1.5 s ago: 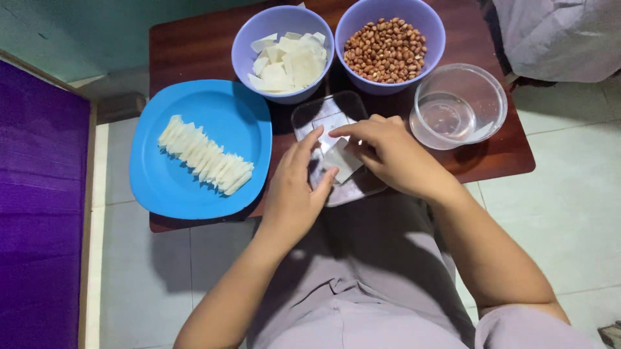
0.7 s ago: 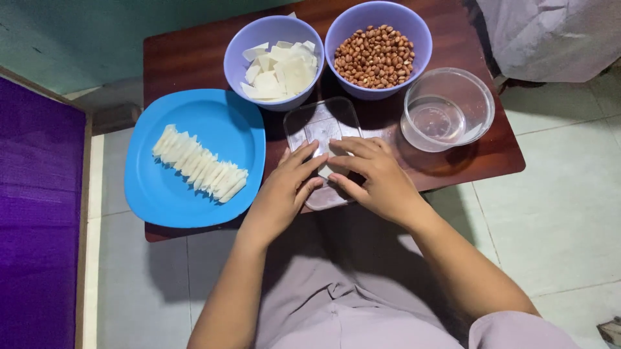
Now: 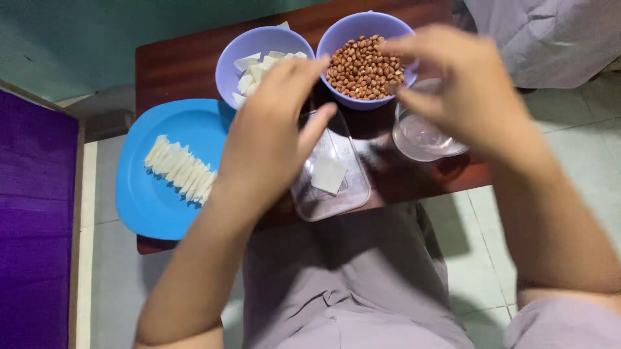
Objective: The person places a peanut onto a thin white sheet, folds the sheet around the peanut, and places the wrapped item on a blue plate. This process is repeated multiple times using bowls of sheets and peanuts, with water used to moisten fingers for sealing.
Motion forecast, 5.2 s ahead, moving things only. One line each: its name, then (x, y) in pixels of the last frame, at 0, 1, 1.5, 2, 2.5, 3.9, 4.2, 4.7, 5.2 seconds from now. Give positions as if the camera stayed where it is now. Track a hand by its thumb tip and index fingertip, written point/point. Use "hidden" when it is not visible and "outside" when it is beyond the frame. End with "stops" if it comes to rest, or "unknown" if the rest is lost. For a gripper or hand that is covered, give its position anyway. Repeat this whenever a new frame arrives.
left hand: (331, 109)/(327, 63) (368, 46)/(352, 23) (323, 44)/(335, 45) (333, 49)/(339, 57) (329, 48)/(338, 60) (326, 40)/(330, 39) (330, 44)/(337, 53) (350, 138)/(350, 130) (326, 193)/(324, 185)
right hand: (393, 91)/(380, 53) (386, 40)/(367, 22) (395, 40)/(386, 34) (361, 49)/(369, 57) (373, 60)/(358, 58) (353, 54)/(345, 52) (359, 53)/(365, 56) (361, 98)/(353, 86) (331, 183)/(325, 178)

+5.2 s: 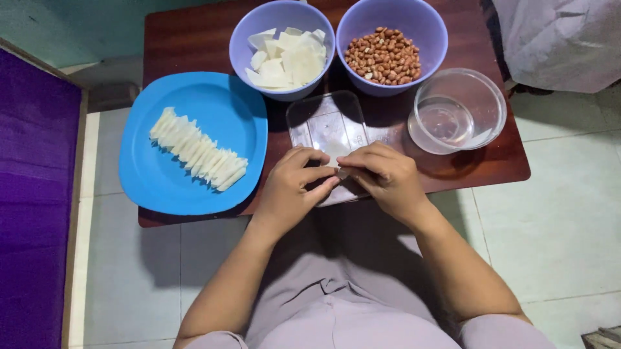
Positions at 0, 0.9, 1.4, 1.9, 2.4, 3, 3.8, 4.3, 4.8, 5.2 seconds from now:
right hand: (344, 170)/(338, 164) (342, 172)/(339, 168) (338, 182)/(336, 171) (340, 175)/(337, 169) stops

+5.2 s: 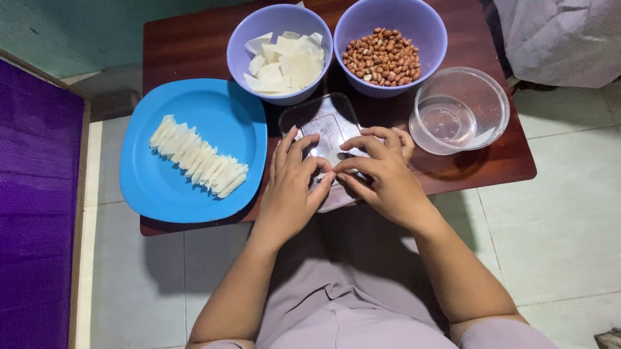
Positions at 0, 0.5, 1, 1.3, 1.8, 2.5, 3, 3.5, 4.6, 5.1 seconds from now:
right hand: (341, 177)/(339, 172) (339, 174)/(338, 169) (339, 173)/(337, 167) (338, 172)/(337, 167) (337, 171)/(338, 167) (433, 134)/(433, 127) (440, 131)/(450, 137) (360, 167)/(344, 156) (350, 172)/(332, 161) (352, 170)/(336, 156)

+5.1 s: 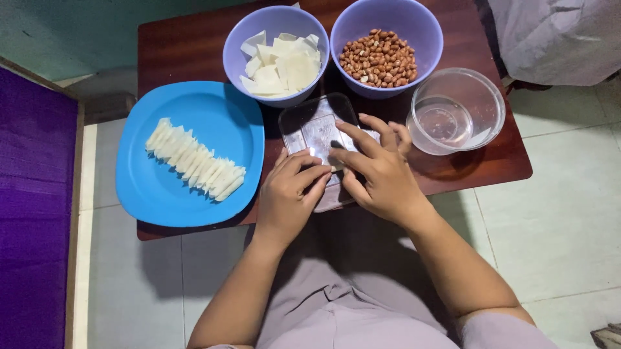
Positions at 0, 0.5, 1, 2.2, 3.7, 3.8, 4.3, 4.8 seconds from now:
right hand: (349, 171)/(333, 158) (424, 124)/(431, 133) (394, 165)/(375, 147) (354, 174)/(336, 159) (335, 172)/(339, 168) (335, 172)/(338, 167) (335, 169)/(334, 165) (335, 169)/(334, 164)

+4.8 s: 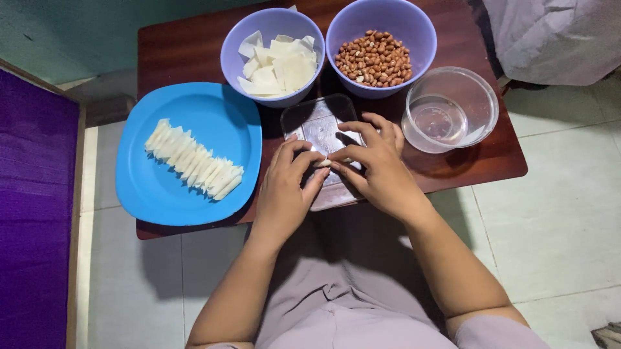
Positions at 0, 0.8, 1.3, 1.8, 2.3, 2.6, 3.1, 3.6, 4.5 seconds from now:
thin white wrapper sheet: (325, 163) (327, 164) (326, 164) (326, 164) (323, 171) (325, 170) (327, 170) (328, 169) (232, 194)
left hand: (327, 171)/(321, 162) (323, 169)/(321, 164) (324, 170)/(321, 164) (327, 171)/(322, 165) (329, 175)/(324, 173) (331, 175)/(326, 166) (330, 175)/(326, 165) (331, 177)/(327, 164) (236, 201)/(230, 189)
right hand: (332, 167)/(330, 162) (330, 170)/(332, 163) (331, 170)/(333, 163) (334, 168)/(334, 162) (336, 175)/(333, 167) (337, 173)/(334, 167) (337, 173)/(334, 167) (337, 171)/(335, 166) (243, 196)/(236, 186)

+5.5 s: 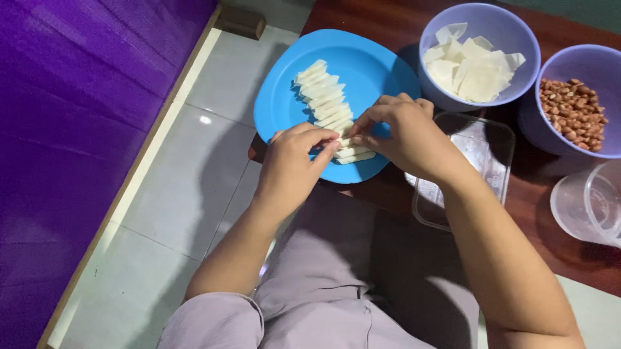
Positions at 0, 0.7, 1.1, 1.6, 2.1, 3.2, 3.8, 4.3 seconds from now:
thin white wrapper sheet: hidden hidden hidden (496, 58) (490, 63) (496, 185) (464, 189) (475, 194)
left hand: (338, 146)/(339, 139) (451, 98)/(447, 88) (462, 86)/(466, 62) (477, 59)/(475, 60) (459, 96)/(446, 83) (478, 195)/(504, 170) (454, 203)/(458, 186) (472, 205)/(476, 191)
right hand: (356, 147)/(356, 136) (522, 73)/(521, 70) (489, 74)/(498, 60) (512, 53)/(507, 53) (525, 56)/(507, 56) (507, 177)/(502, 164) (465, 201)/(470, 188) (482, 201)/(487, 190)

